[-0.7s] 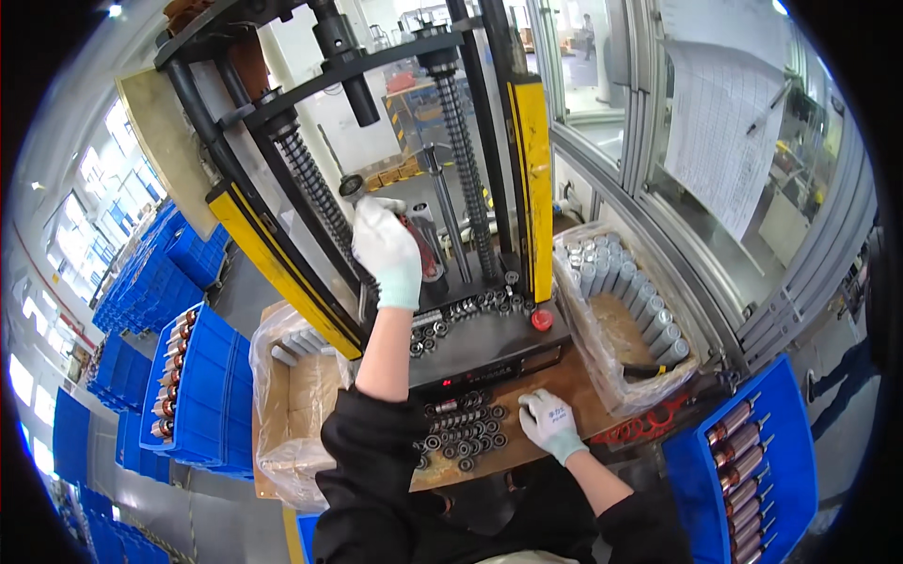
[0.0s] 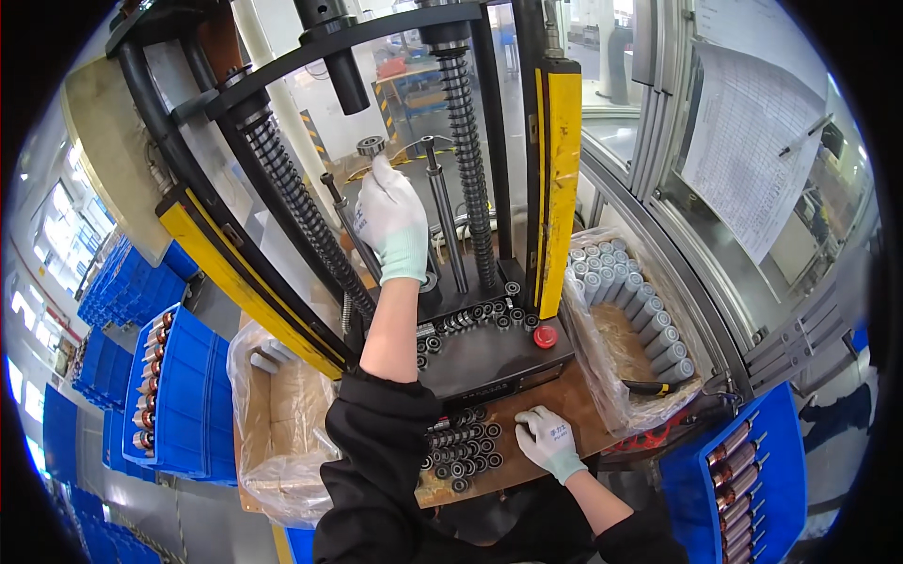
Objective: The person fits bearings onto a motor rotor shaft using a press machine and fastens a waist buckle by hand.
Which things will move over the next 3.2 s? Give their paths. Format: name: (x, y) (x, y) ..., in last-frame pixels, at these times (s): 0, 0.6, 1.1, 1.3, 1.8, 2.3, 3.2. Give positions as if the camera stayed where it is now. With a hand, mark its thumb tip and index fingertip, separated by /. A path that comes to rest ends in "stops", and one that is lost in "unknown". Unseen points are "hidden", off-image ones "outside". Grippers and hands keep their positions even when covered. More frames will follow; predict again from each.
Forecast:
left hand: (376, 159)/(394, 180) (386, 168)/(403, 187) (391, 337)/(383, 321) (370, 423)/(351, 397) (407, 432)/(393, 407) outside (297, 533)/(309, 532)
right hand: (520, 427)/(521, 420) (521, 427)/(522, 419) (514, 430)/(505, 408) (494, 436)/(489, 418) (524, 410)/(527, 411) (511, 417)/(526, 420) (519, 412)/(528, 416)

